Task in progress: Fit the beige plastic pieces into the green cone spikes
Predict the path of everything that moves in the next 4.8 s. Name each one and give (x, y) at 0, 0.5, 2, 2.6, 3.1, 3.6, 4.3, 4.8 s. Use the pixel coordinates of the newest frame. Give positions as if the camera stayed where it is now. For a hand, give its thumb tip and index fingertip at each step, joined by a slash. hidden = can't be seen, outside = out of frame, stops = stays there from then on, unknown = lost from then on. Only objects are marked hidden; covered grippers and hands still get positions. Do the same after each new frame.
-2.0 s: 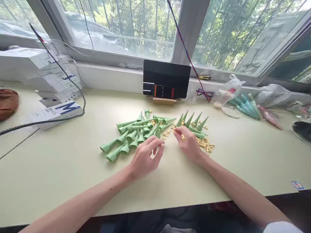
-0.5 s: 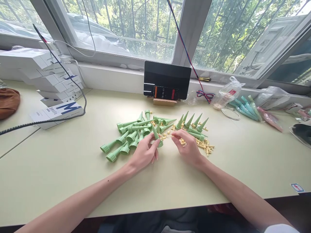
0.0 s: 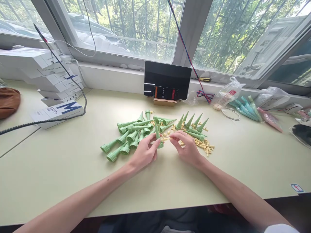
green cone spike: (158, 137) (160, 137) (162, 140) (160, 138) (162, 140) (160, 138) (162, 143) (160, 141)
small beige plastic piece: (169, 137) (166, 141) (166, 144) (166, 142) (167, 143) stops
left hand: (162, 139)/(164, 139) (164, 141)/(165, 143) (166, 144)/(163, 148) (164, 142)/(162, 145) (166, 145)/(163, 149) (165, 143)/(165, 145) (165, 146)/(162, 150) (166, 145)/(161, 149)
right hand: (172, 140)/(169, 139) (169, 143)/(167, 141) (170, 143)/(171, 150) (169, 145)/(167, 141) (169, 143)/(171, 150) (168, 145)/(167, 143) (169, 143)/(172, 152) (167, 146)/(167, 147)

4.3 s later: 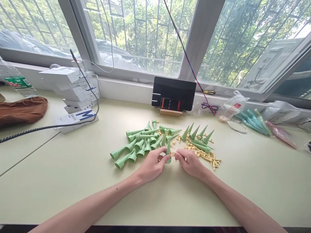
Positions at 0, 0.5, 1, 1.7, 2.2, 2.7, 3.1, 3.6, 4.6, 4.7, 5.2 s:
right hand: (175, 153)/(178, 162) (173, 156)/(173, 156) (174, 157)/(177, 162) (173, 156)/(172, 155) (173, 156)/(173, 156) (174, 156)/(175, 161) (175, 155)/(177, 163) (174, 156)/(172, 155) (175, 156)/(175, 159) (175, 155)/(175, 160) (176, 156)/(176, 162)

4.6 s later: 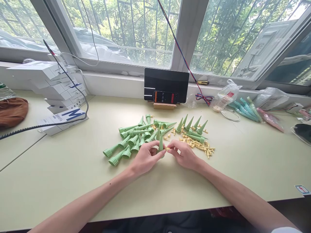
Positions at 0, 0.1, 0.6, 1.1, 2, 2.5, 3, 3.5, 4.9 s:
green cone spike: (161, 144) (161, 144) (162, 145) (162, 146) (162, 150) (159, 144) (158, 143) (159, 145) (161, 146)
left hand: (167, 150)/(165, 152) (167, 151)/(165, 152) (167, 151)/(165, 153) (167, 151)/(164, 154) (166, 152)/(167, 154) (168, 151)/(169, 148) (168, 147)/(170, 146) (169, 148)/(170, 147) (164, 146)/(167, 143)

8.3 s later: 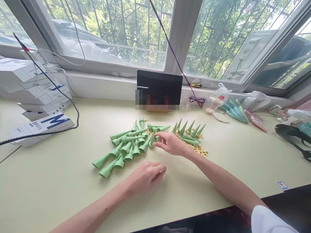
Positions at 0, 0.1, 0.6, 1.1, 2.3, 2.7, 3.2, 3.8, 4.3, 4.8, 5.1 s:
green cone spike: (152, 142) (152, 142) (156, 148) (158, 151) (150, 142) (155, 143) stops
left hand: (161, 170)/(159, 180) (161, 171)/(159, 180) (157, 158)/(154, 169) (160, 158)/(160, 147) (149, 143)/(154, 143) (154, 147)/(158, 144) (157, 150)/(160, 145) (156, 149)/(158, 145) stops
right hand: (154, 144)/(153, 138) (151, 145)/(152, 141) (156, 144)/(161, 150) (160, 142)/(164, 151) (167, 139)/(163, 135) (172, 137)/(170, 134) (171, 139)/(169, 137) (168, 143)/(170, 143) (167, 148)/(169, 149) (164, 147)/(163, 149) (164, 148)/(162, 150)

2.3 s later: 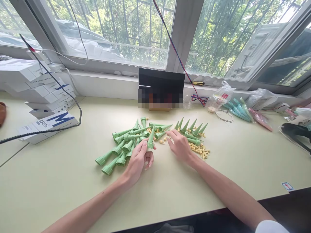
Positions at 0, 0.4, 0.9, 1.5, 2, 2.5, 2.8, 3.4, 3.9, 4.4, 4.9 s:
green cone spike: (151, 140) (156, 141) (158, 143) (157, 143) (156, 142) (155, 142) (156, 142) (155, 141) (154, 141) (156, 143) (156, 143)
left hand: (150, 142)/(155, 141) (156, 145)/(159, 142) (158, 148)/(161, 144) (157, 148)/(160, 143) (156, 146)/(158, 143) (155, 146)/(158, 142) (156, 147)/(160, 141) (154, 146)/(158, 142) (154, 146)/(157, 141) (156, 147)/(158, 142) (157, 148)/(160, 143)
right hand: (169, 138)/(165, 133) (173, 136)/(171, 133) (172, 137)/(171, 135) (169, 142)/(171, 142) (168, 146)/(170, 148) (165, 146)/(165, 147) (165, 146)/(163, 149) (166, 147)/(162, 148) (166, 146)/(163, 149) (165, 148)/(160, 147) (164, 148)/(160, 145)

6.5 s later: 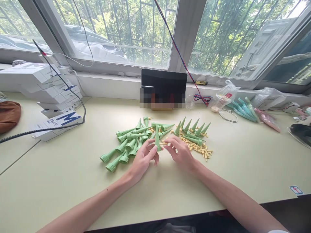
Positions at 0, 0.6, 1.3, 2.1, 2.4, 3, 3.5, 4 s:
left hand: (158, 146)/(160, 141) (162, 149)/(162, 143) (163, 150)/(164, 142) (163, 151)/(162, 144) (163, 151)/(161, 144) (164, 154)/(162, 145) (164, 152)/(162, 146) (161, 147)/(159, 142)
right hand: (166, 146)/(164, 144) (168, 145)/(167, 150) (170, 143)/(172, 153) (166, 146)/(165, 146) (166, 146)/(166, 147) (168, 145)/(171, 154) (166, 146)/(166, 148) (165, 147)/(163, 144)

